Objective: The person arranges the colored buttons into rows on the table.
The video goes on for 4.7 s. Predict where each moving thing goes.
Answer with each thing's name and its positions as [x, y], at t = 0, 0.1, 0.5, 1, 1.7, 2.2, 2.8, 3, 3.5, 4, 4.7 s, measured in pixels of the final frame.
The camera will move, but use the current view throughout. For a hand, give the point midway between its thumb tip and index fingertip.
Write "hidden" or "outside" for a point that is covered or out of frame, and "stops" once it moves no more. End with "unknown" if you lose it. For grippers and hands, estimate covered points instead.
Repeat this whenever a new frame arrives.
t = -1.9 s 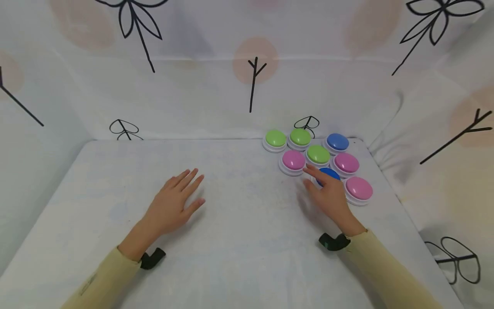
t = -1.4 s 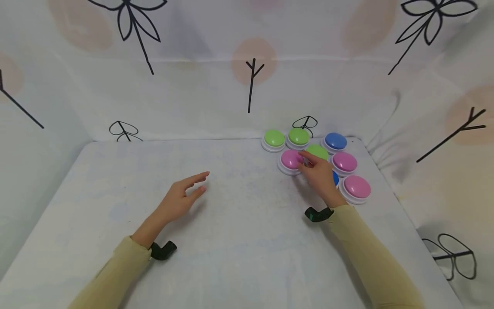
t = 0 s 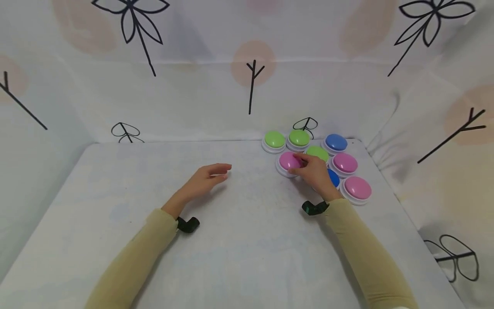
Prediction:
pink round button: [289, 163] [290, 163] [290, 163] [288, 164] [277, 167] [262, 172] [237, 181] [227, 181] [203, 182] stops
left hand: [236, 172] [244, 170] [279, 163] [290, 162] [280, 163] [264, 169] [237, 179] [227, 179] [204, 179] [201, 180] [215, 164]
right hand: [299, 162] [299, 162] [300, 163] [300, 164] [292, 166] [277, 171] [251, 178] [241, 179] [218, 180] [216, 181] [229, 173]

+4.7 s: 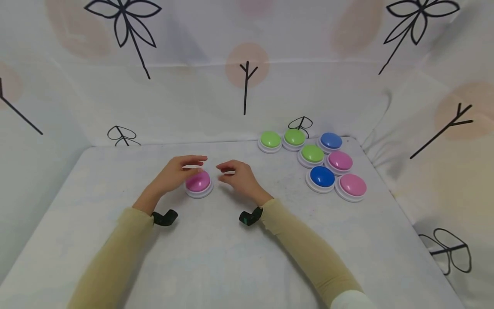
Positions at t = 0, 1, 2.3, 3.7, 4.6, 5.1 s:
green round button: [270, 141] [270, 141] [262, 152] [234, 172] [227, 182] [227, 182]
left hand: [211, 165] [270, 141] [262, 150] [235, 171] [228, 180] [229, 179]
right hand: [225, 173] [286, 145] [275, 152] [247, 173] [241, 182] [243, 182]

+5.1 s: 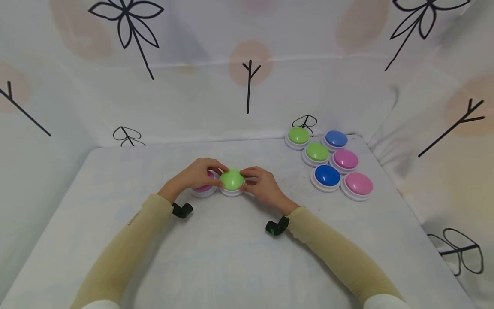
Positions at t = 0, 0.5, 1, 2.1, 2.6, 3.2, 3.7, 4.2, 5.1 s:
green round button: [298, 137] [298, 137] [298, 137] [297, 137] [296, 138] [292, 141] [289, 145] [284, 148] [281, 161]
left hand: [233, 178] [241, 168] [271, 154] [299, 138] [303, 141] [294, 140] [289, 141] [286, 143] [286, 157]
right hand: [247, 181] [249, 176] [272, 160] [312, 129] [310, 136] [303, 140] [300, 143] [295, 146] [293, 160]

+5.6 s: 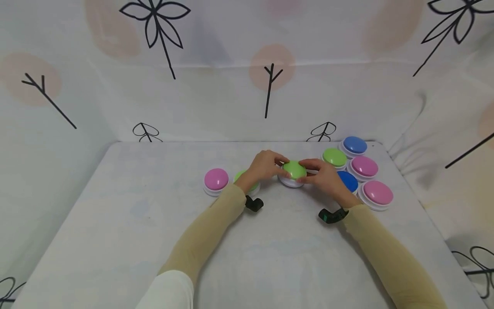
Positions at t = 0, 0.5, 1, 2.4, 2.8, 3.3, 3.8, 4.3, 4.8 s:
green round button: [293, 173] [290, 181] [287, 190] [278, 185] [276, 185] [278, 188] stops
left hand: [298, 169] [293, 175] [286, 180] [280, 180] [285, 173] [301, 167] [329, 158] [337, 154] [337, 158]
right hand: [305, 172] [301, 178] [294, 182] [290, 183] [290, 182] [307, 171] [341, 155] [348, 156] [345, 159]

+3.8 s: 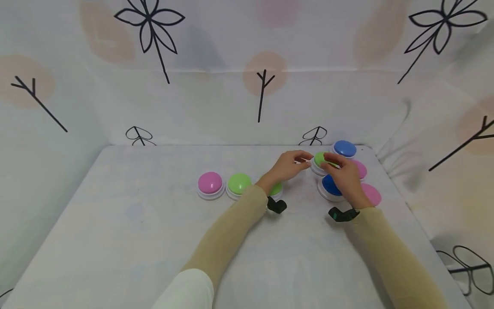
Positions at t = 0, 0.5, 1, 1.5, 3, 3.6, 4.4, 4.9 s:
green round button: [323, 162] [325, 161] [324, 161] [320, 159] [300, 181] [299, 186] stops
left hand: [320, 161] [328, 157] [327, 161] [323, 157] [302, 177] [301, 183] [303, 179] [320, 178]
right hand: [331, 158] [338, 159] [335, 162] [333, 160] [313, 179] [311, 184] [315, 183] [338, 179]

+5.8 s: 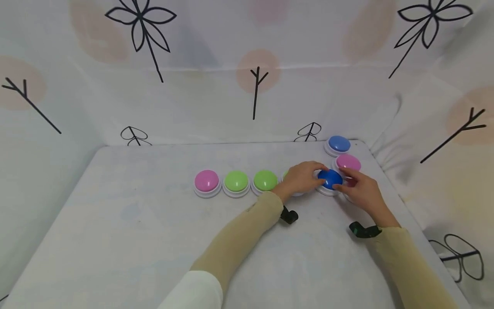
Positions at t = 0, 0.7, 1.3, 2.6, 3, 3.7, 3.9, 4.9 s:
dark blue round button: [330, 181] [329, 181] [329, 181] [322, 195] [314, 201] [290, 208] [278, 210] [241, 215]
left hand: [335, 176] [334, 180] [334, 182] [327, 192] [318, 199] [293, 207] [281, 209] [243, 214]
right hand: [345, 177] [342, 183] [342, 182] [333, 194] [327, 201] [303, 208] [292, 210] [256, 215]

